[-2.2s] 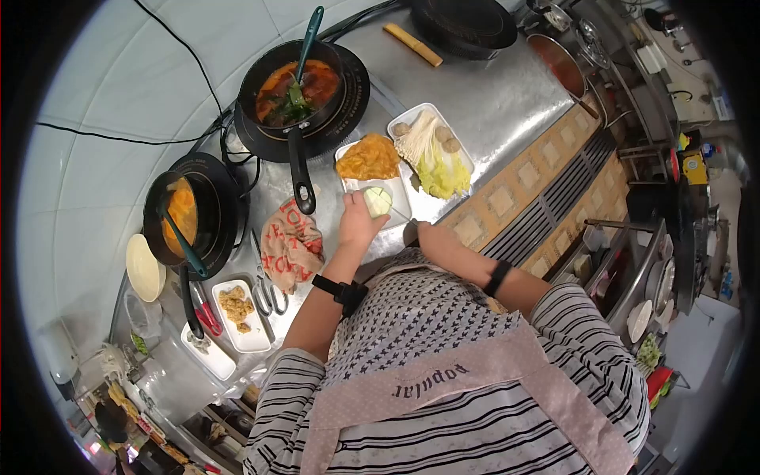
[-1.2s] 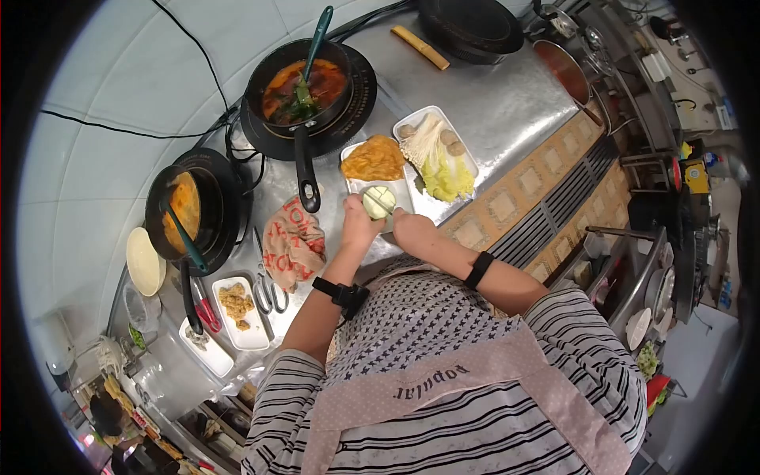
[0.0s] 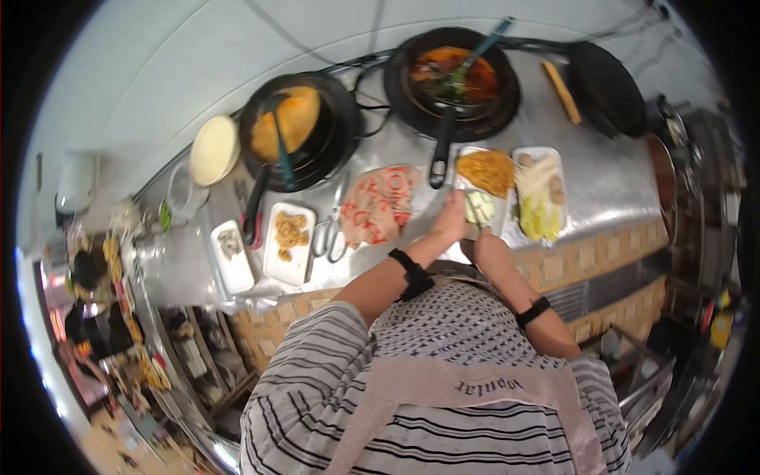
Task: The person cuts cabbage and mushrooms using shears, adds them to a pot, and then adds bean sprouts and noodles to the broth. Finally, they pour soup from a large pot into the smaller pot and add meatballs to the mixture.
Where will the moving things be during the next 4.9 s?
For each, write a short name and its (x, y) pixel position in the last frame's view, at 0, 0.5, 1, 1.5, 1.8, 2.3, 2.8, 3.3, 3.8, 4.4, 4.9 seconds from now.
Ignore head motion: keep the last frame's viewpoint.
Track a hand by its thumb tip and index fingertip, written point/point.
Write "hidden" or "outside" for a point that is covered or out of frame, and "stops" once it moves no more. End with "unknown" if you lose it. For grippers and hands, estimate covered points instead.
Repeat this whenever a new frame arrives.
pale green gourd chunks: (479, 208) (477, 207) (482, 204) (498, 194) (461, 67) (440, 84) stops
small black-handled knife: (477, 221) (498, 233) (519, 245) (541, 258) (553, 247) (577, 195) (586, 184) stops
handful of meatballs: (556, 190) (556, 190) (556, 190) (556, 190) (556, 190) (556, 190) (552, 182) (552, 195) (550, 190) (450, 212) (362, 255)
left hand: (469, 223)/(462, 197) (474, 222)/(463, 193) (490, 227)/(492, 212) (512, 202)/(511, 191) (486, 65)/(478, 51) (490, 57)/(488, 40) (456, 220)/(458, 212) (491, 204)/(493, 199) (541, 189)/(539, 185) (451, 183)/(463, 192) (356, 239)/(369, 232)
right hand: (476, 239)/(486, 237) (467, 237)/(475, 235) (478, 248)/(481, 246) (547, 278)/(549, 283) (559, 266)/(559, 270) (585, 212)/(589, 207) (552, 194)/(554, 177) (554, 203)/(556, 189) (554, 199)/(555, 184) (522, 160)/(525, 151) (377, 223)/(372, 214)

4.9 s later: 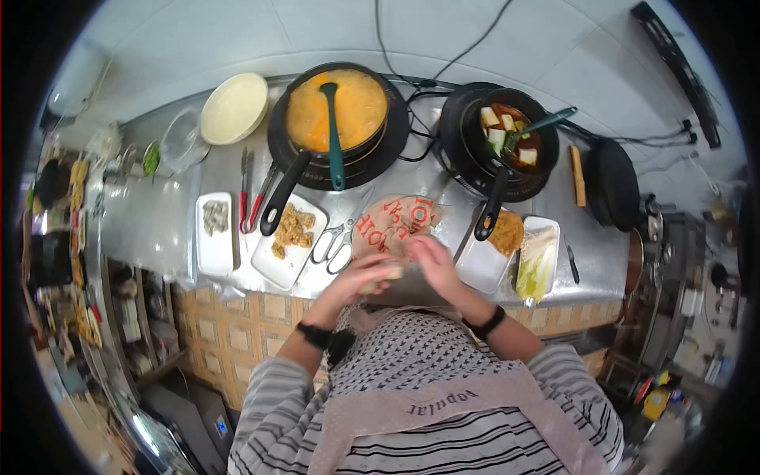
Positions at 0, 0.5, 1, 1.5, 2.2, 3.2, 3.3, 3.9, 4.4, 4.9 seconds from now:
handful of meatballs: (380, 280) (288, 284) (412, 237) (527, 155) (500, 147) (502, 138) (503, 135) (509, 139) (514, 157) (514, 157)
grey kitchen shears: (336, 241) (350, 250) (501, 302) (538, 221) (536, 198) (540, 202) (545, 202) (534, 200) (569, 283) (547, 294)
left hand: (386, 265)/(395, 260) (280, 268)/(294, 261) (439, 228)/(439, 207) (554, 165)/(544, 151) (528, 154)/(519, 143) (532, 127)/(528, 133) (535, 128)/(532, 135) (531, 140)/(522, 136) (582, 245)/(580, 230) (542, 273)/(546, 257)
right hand: (408, 254)/(405, 244) (346, 265)/(347, 256) (493, 334)/(495, 303) (555, 233)/(540, 212) (545, 196)/(538, 211) (550, 201)/(538, 217) (557, 203)/(541, 216) (542, 202)/(536, 200) (567, 282)/(573, 280) (549, 294)/(556, 288)

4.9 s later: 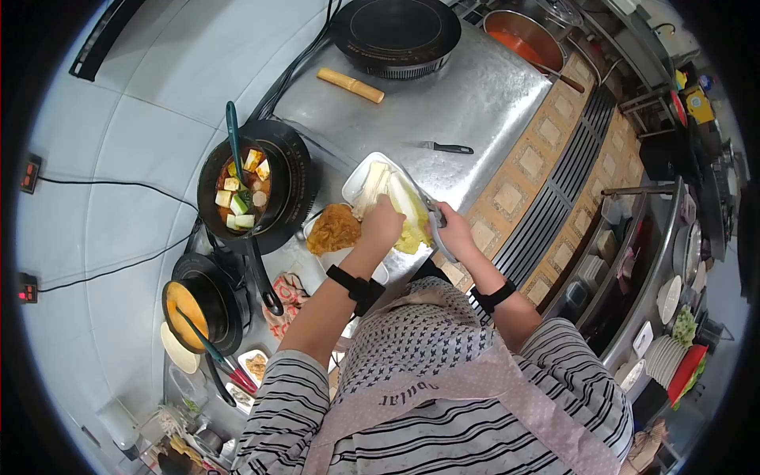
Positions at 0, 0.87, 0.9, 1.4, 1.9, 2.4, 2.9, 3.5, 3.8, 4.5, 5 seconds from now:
grey kitchen shears: (433, 220) (412, 211) (412, 209) (421, 233) (348, 252) (284, 261) (251, 225) (255, 228) (259, 228) (253, 237) (384, 223)
napa cabbage leaves: (408, 218) (379, 232) (375, 228) (334, 251) (301, 263) (197, 272) (207, 240) (212, 233) (199, 233) (220, 224) (226, 215)
left hand: (399, 219)/(387, 201) (371, 240)/(375, 225) (369, 238)/(372, 224) (334, 264)/(327, 239) (291, 267)/(303, 248) (206, 288)/(195, 258) (204, 252)/(208, 238) (209, 239)/(212, 226) (198, 233)/(202, 221) (216, 228)/(222, 216) (210, 230)/(194, 214)
right hand: (427, 226)/(435, 206) (398, 221)/(406, 212) (395, 221)/(404, 211) (408, 243)/(410, 224) (336, 277)/(337, 251) (266, 288)/(284, 254) (229, 237)/(263, 238) (237, 225)/(267, 239) (234, 224)/(268, 239) (233, 235)/(263, 245) (368, 236)/(377, 233)

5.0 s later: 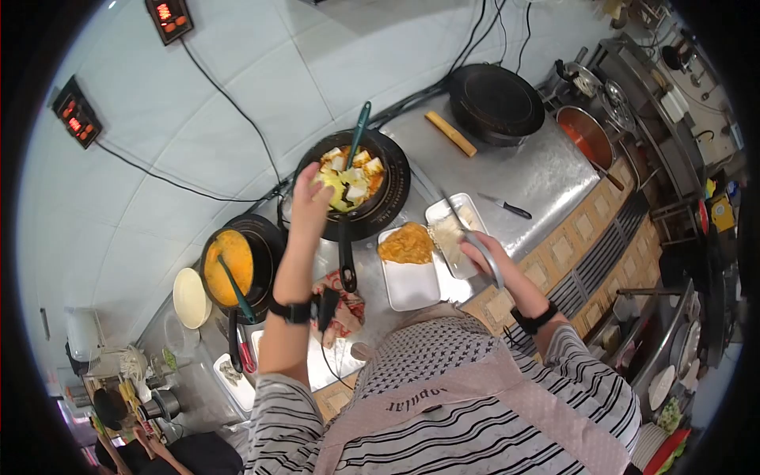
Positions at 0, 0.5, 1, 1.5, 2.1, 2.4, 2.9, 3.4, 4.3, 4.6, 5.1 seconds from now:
grey kitchen shears: (473, 240) (498, 275) (499, 275) (496, 265) (478, 267) (482, 272) (512, 249) (497, 224) (490, 215) (497, 214) (497, 214)
enoki mushroom bunch: (454, 233) (464, 224) (467, 228) (448, 231) (446, 249) (445, 253) (369, 173) (331, 176) (339, 178) (347, 176) (347, 176)
left hand: (333, 188)/(319, 170) (470, 239)/(454, 205) (466, 238)/(460, 223) (457, 237)/(449, 229) (461, 248)/(458, 245) (460, 252)/(452, 246) (377, 141)/(379, 141) (325, 157)/(314, 161) (326, 169)/(317, 176) (326, 165)/(318, 161) (317, 182)/(281, 158)
right hand: (461, 244)/(461, 248) (493, 278)/(494, 279) (495, 275)/(495, 280) (488, 267)/(491, 264) (475, 267)/(475, 271) (478, 269)/(482, 284) (513, 246)/(509, 258) (507, 235)/(510, 215) (497, 225)/(500, 211) (482, 236)/(482, 223) (453, 257)/(454, 246)

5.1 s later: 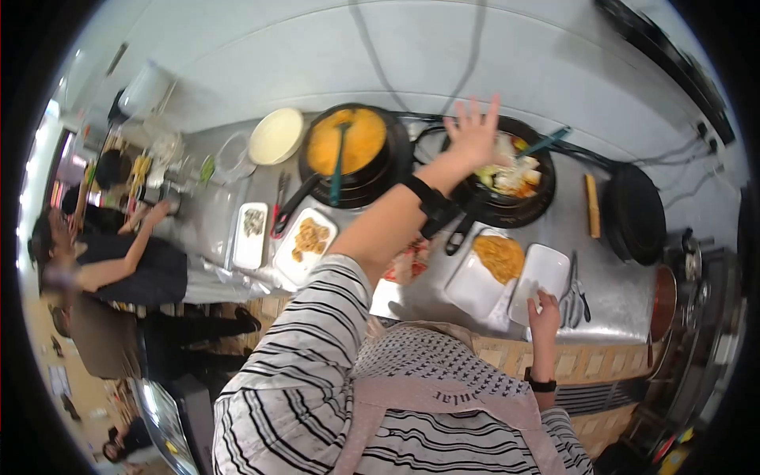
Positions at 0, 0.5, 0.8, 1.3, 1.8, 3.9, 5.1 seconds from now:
white rectangular vegetable tray: (539, 285) (541, 282) (541, 282) (541, 282) (541, 282) (541, 282) (575, 207)
white rectangular oyster tray: (251, 235) (251, 235) (251, 235) (258, 235) (239, 210) (556, 363) hidden
dark green ladle: (338, 162) (338, 162) (343, 145) (336, 160) (349, 171) (355, 162) (355, 162)
left hand: (502, 149)/(494, 104) (391, 277)/(406, 262) (293, 255)/(296, 241) (245, 261)/(244, 262) (215, 240)/(215, 233) (525, 319)/(523, 323) (559, 264)/(556, 269)
right hand: (530, 300)/(537, 292) (326, 226)/(333, 202) (350, 184)/(343, 157) (337, 178)/(349, 179) (355, 220)/(361, 205) (558, 398)/(562, 388) (575, 231)/(577, 228)

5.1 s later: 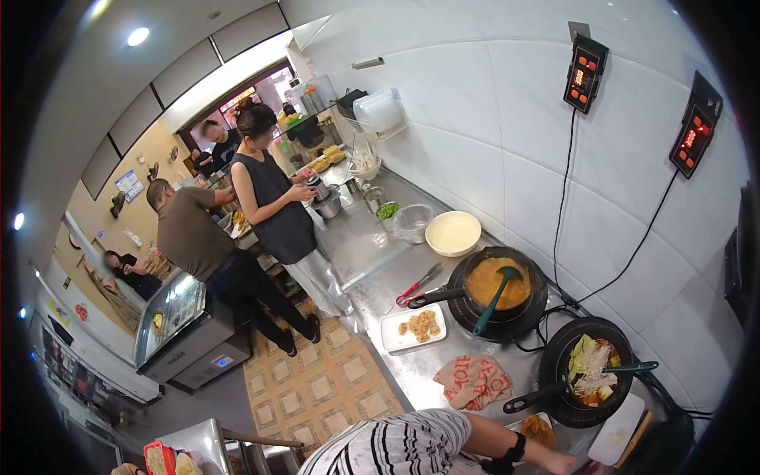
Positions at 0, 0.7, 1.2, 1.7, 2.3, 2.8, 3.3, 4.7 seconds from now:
white rectangular vegetable tray: (617, 430) (631, 405) (631, 405) hidden hidden hidden hidden hidden
left hand: (570, 466)/(565, 469) (491, 444)/(498, 436) outside outside unknown
right hand: (605, 451)/(609, 450) outside outside outside (136, 469)/(135, 468) outside outside outside

